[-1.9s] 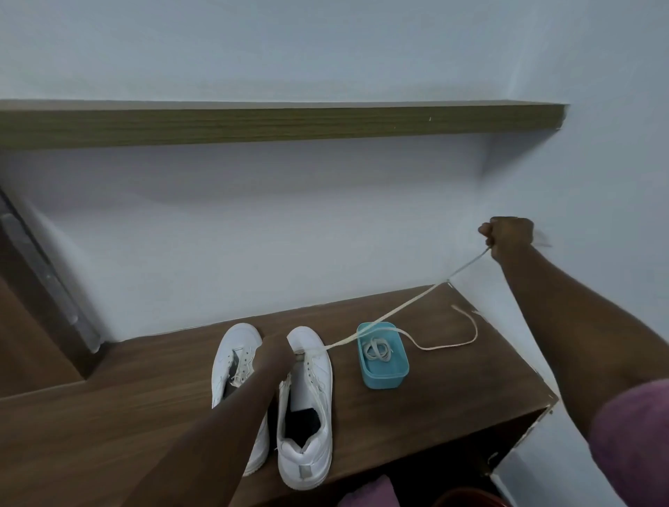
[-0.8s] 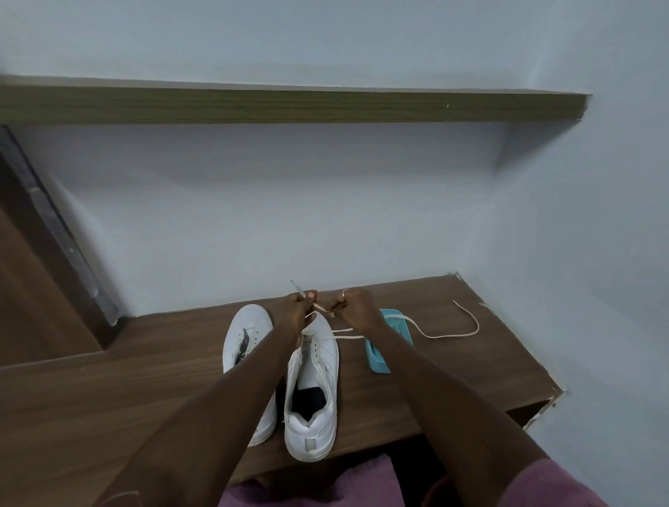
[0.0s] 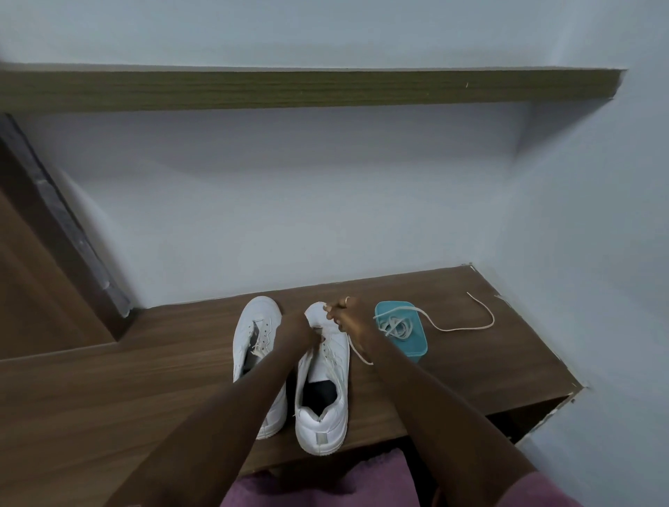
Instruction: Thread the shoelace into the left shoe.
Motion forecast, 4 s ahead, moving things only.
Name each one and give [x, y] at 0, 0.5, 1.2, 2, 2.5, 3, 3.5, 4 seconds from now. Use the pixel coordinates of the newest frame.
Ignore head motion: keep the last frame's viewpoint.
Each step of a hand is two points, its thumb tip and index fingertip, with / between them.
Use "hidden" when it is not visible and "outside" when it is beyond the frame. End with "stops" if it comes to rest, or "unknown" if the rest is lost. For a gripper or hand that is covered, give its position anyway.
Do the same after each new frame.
long off-white shoelace: [361, 350] [362, 326] [358, 325] [346, 326] [349, 326] [310, 335] [323, 328] [315, 334]
left hand: [315, 332]/[309, 338] [301, 337]/[291, 345] [296, 336]/[301, 341] [185, 293]/[181, 291] [298, 332]/[295, 340] [195, 318]/[192, 329] [293, 332]/[290, 338] [259, 331]/[253, 334]
right hand: [331, 313]/[326, 315] [318, 335]/[323, 349] [316, 331]/[311, 336] [310, 339]/[332, 341] [326, 370]/[334, 376] [321, 360]/[324, 346] [318, 372]/[335, 368] [322, 366]/[337, 365]

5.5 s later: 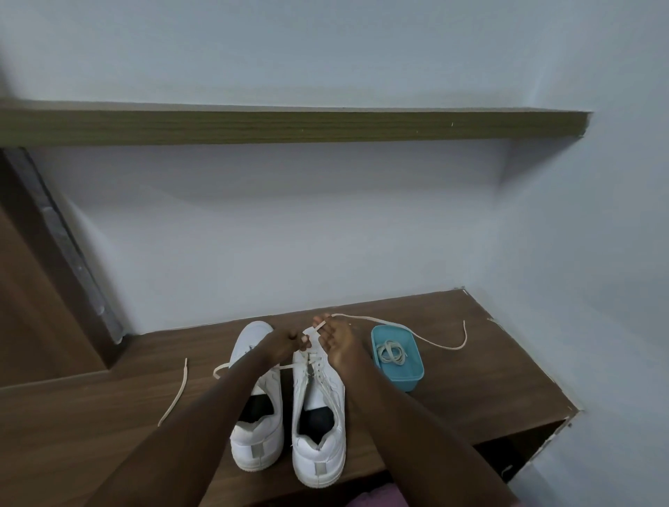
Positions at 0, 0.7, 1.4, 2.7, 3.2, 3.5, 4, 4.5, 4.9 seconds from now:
long off-white shoelace: [316, 329] [297, 320] [292, 330] [281, 358] [311, 353] [313, 354] [305, 355] [250, 366] [250, 369]
left hand: [303, 343]/[307, 351] [280, 311]/[279, 341] [270, 316]/[265, 312] [252, 349]/[263, 349] [320, 341]/[322, 341] [322, 340]/[320, 350] [303, 343]/[303, 346] [312, 359]/[307, 360] [300, 358]/[304, 365]
right hand: [324, 321]/[320, 320] [335, 293]/[333, 290] [326, 306]/[325, 305] [325, 355]/[310, 336] [317, 348]/[317, 351] [327, 349]/[325, 349] [310, 357]/[323, 355] [333, 366]/[334, 367] [333, 371]/[331, 369]

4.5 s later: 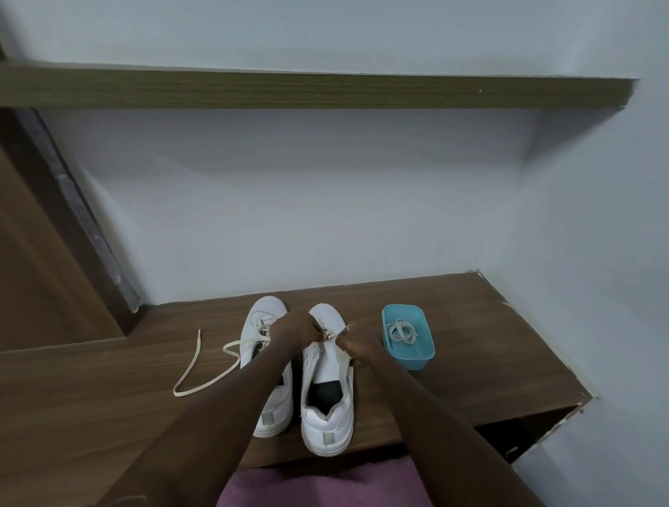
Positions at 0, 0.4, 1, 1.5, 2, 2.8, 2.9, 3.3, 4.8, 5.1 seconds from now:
long off-white shoelace: [261, 339] [261, 341] [265, 340] [268, 339] [268, 337] [300, 329] [299, 329] [319, 335] stops
left hand: [322, 334]/[317, 336] [310, 333]/[314, 340] [319, 334]/[316, 350] [324, 336]/[325, 350] [324, 326]/[322, 338] [327, 338]/[315, 345] [324, 337]/[313, 347] [315, 344]/[312, 345] [310, 336]/[307, 349] unknown
right hand: [342, 342]/[344, 343] [342, 347]/[341, 345] [337, 341]/[337, 346] [338, 343]/[336, 345] [353, 340]/[350, 339] [368, 319]/[370, 319] [340, 338]/[342, 334] [401, 337]/[406, 333] [345, 340]/[349, 338] unknown

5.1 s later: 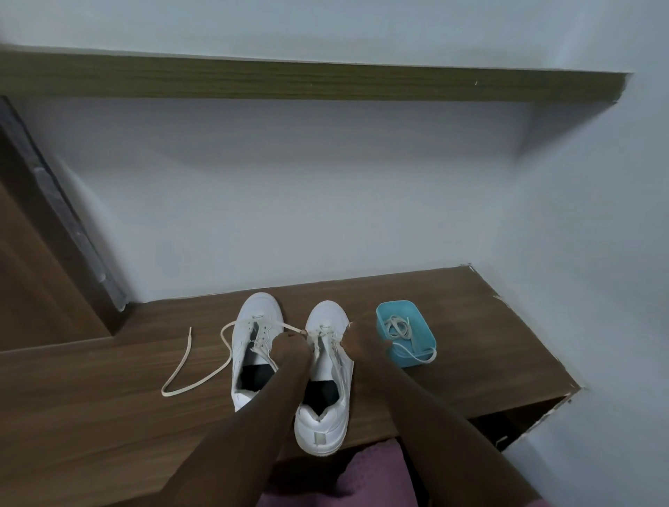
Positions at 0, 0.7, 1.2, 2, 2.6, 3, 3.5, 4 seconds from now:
long off-white shoelace: [316, 334] [318, 330] [293, 318] [286, 333] [291, 375] [290, 370] [296, 376] [300, 373]

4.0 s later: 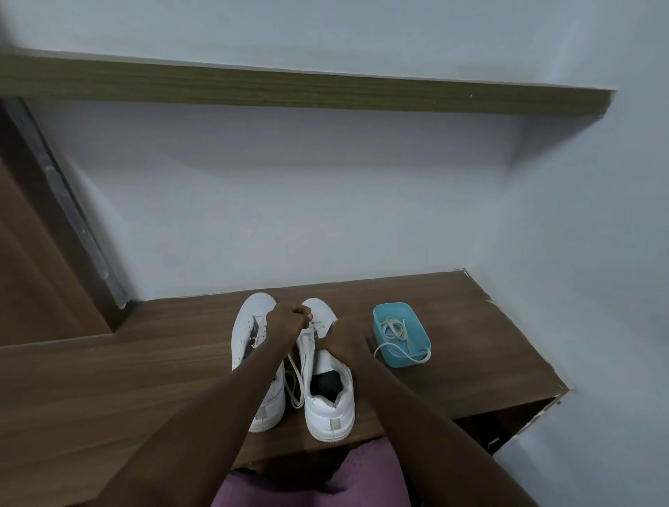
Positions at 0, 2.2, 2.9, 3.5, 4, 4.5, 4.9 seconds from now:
long off-white shoelace: [299, 371] [357, 332] [334, 335] [364, 337] [400, 346] stops
left hand: [307, 319]/[311, 318] [288, 335]/[302, 337] [297, 329]/[296, 331] [286, 325]/[294, 326] [302, 338]/[299, 342] [310, 327]/[312, 338] [331, 330]/[324, 344]
right hand: [315, 340]/[327, 338] [454, 325]/[456, 328] [344, 329]/[342, 325] [431, 323]/[441, 316] [356, 327]/[351, 327] [343, 334]/[351, 332] [347, 346]/[348, 352]

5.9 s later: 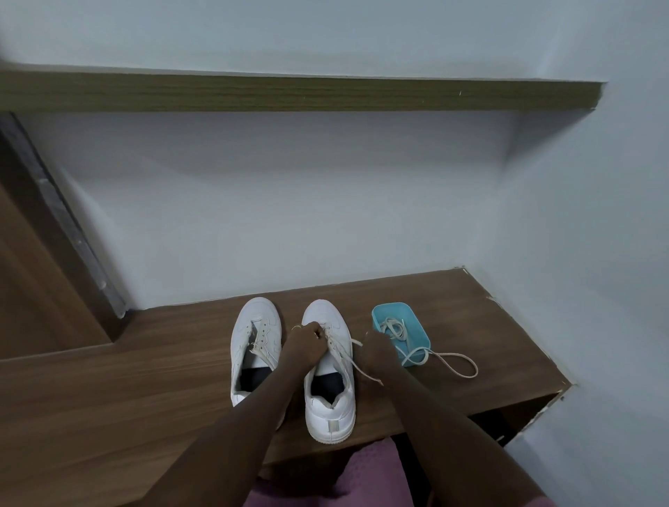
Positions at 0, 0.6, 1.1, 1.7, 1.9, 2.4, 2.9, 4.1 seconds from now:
long off-white shoelace: [403, 355] [370, 309] [372, 286] [369, 295] [378, 309] [365, 335] [377, 346] [371, 341]
left hand: [319, 336]/[323, 341] [322, 333]/[323, 329] [359, 295]/[364, 305] [280, 312]/[286, 317] [311, 297]/[318, 307] [322, 340]/[309, 339] [307, 336]/[305, 337] [293, 338]/[300, 335]
right hand: [362, 343]/[366, 347] [409, 282]/[410, 277] [380, 275]/[383, 268] [485, 267]/[483, 259] [482, 257]/[495, 244] [358, 275]/[353, 274] [330, 338]/[324, 341] [336, 331]/[332, 322]

